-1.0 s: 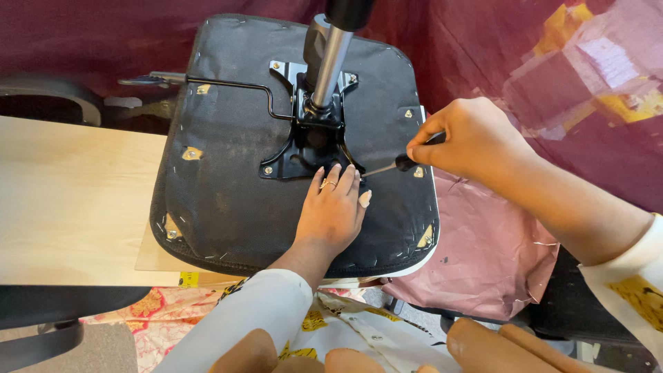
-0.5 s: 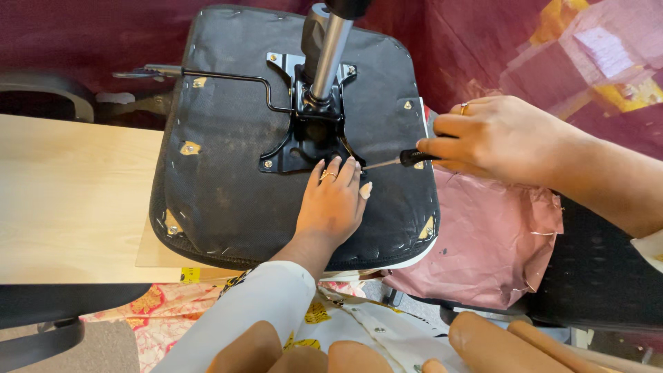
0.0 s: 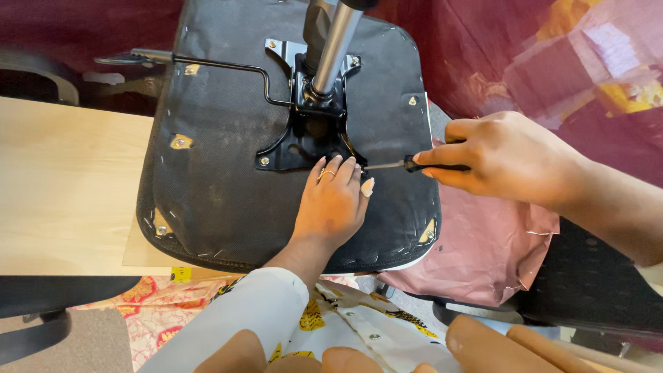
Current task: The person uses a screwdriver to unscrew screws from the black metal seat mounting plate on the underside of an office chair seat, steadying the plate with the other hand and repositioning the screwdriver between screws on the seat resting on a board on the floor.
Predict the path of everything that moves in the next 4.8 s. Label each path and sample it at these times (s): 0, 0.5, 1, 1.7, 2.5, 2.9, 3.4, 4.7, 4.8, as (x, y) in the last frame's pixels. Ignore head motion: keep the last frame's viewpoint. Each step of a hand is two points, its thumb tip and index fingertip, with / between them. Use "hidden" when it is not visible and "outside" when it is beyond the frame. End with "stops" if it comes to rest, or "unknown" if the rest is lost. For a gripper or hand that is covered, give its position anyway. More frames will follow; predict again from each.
right hand: (434, 178)/(418, 159) (424, 157)/(425, 148) (449, 176)/(421, 161) (422, 169)/(423, 149) (431, 174)/(418, 155) (416, 149)/(424, 135) (433, 173)/(432, 142) (420, 164)/(429, 145) (419, 162)/(435, 148)

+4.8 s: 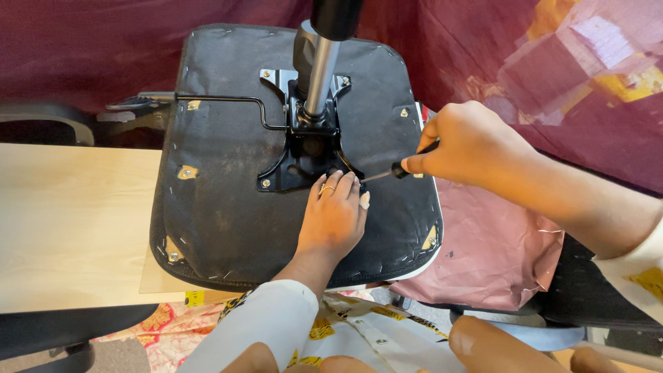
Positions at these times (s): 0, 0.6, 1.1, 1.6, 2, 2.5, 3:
black-handled screwdriver: (400, 169) (403, 172) (403, 168) (397, 158) (394, 159) (364, 187) (339, 212)
left hand: (364, 200)/(356, 179) (365, 198)/(355, 180) (364, 199)/(355, 180) (364, 197)/(354, 178) (364, 198)/(355, 178) (357, 202)/(356, 172) (319, 198)/(313, 199)
right hand: (414, 169)/(429, 155) (436, 186)/(409, 170) (424, 181)/(410, 164) (411, 161)/(404, 149) (396, 147)/(407, 141) (356, 202)/(370, 191) (359, 226)/(362, 202)

